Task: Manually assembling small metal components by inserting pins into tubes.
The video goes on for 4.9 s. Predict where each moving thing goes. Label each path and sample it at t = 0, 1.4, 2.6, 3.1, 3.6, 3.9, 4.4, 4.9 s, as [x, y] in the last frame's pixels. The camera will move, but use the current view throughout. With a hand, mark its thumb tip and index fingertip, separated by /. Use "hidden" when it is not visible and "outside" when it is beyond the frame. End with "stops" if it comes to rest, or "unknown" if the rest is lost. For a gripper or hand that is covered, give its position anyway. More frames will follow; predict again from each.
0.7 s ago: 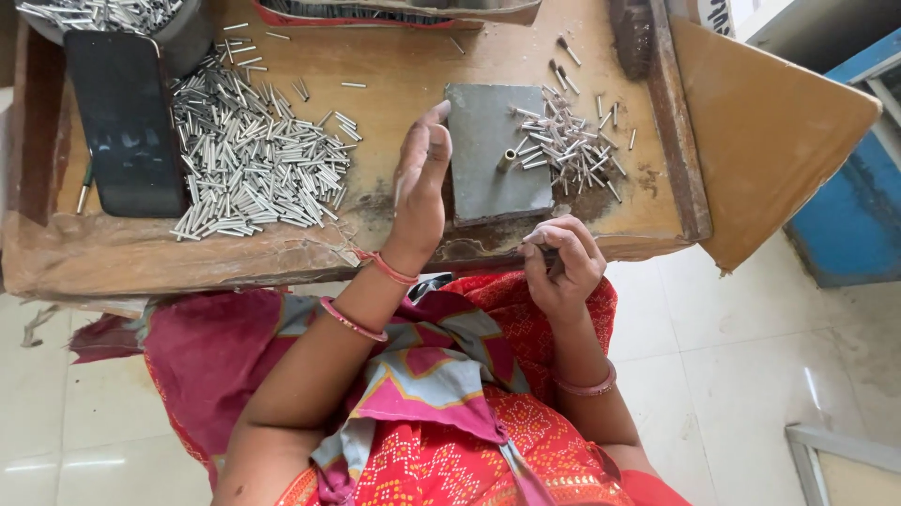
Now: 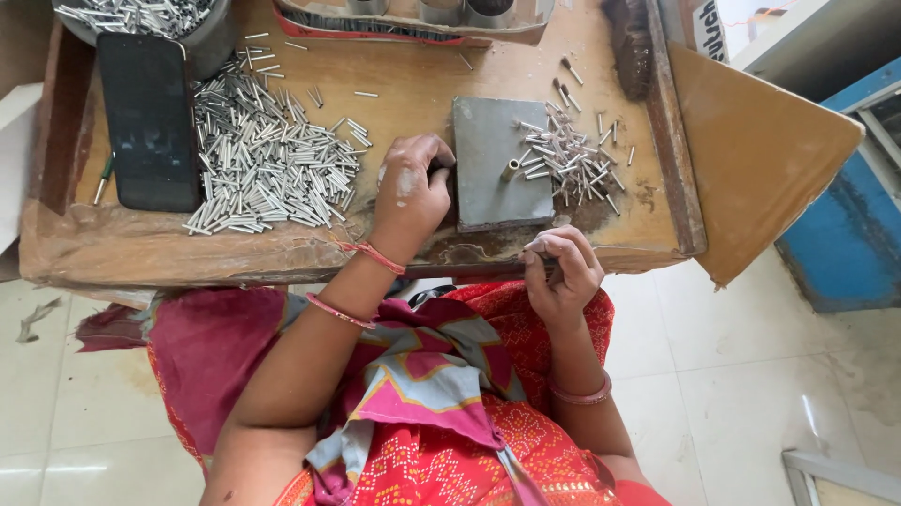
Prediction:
small dark brown bristle bundle: [550, 266] [539, 270] [548, 269] [553, 271] [551, 278] [551, 281] [550, 281] [555, 290]
left hand: [442, 171]/[444, 161] [405, 204]/[400, 192] [325, 195]/[334, 179] [350, 191]/[346, 187] [388, 225]/[395, 212] [401, 228]/[404, 219] [414, 235]/[409, 230] [423, 230]/[420, 221]
right hand: [531, 244]/[536, 243] [523, 251]/[532, 247] [532, 245]/[533, 246] [539, 247]/[538, 249] [537, 252]/[538, 253] [537, 255]/[539, 254] [531, 254]/[538, 255] [537, 266]/[542, 261]

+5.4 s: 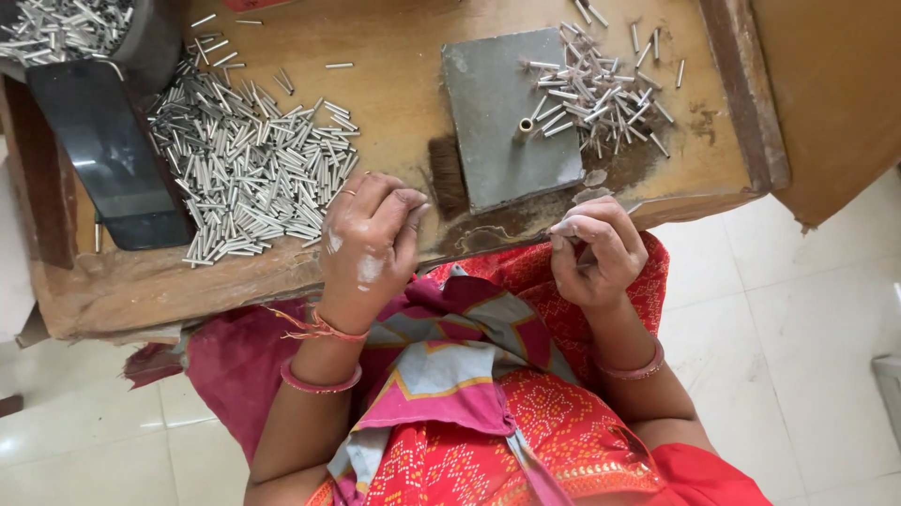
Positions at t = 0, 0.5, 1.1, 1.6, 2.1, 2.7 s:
small dark brown bristle bundle: [579, 249] [518, 254] [508, 274] [535, 292] [530, 269] [549, 244]
small silver metal tube: hidden hidden [502, 255] [483, 275] hidden hidden
left hand: [420, 211]/[417, 204] [502, 280]/[524, 247] [494, 257]/[487, 257] [479, 254]/[472, 252] [391, 206]/[378, 186] [390, 226]/[397, 213]
right hand: [557, 225]/[564, 223] [544, 239]/[532, 235] [514, 269]/[516, 246] [503, 272]/[508, 269] [499, 246]/[500, 243] [514, 228]/[517, 223]

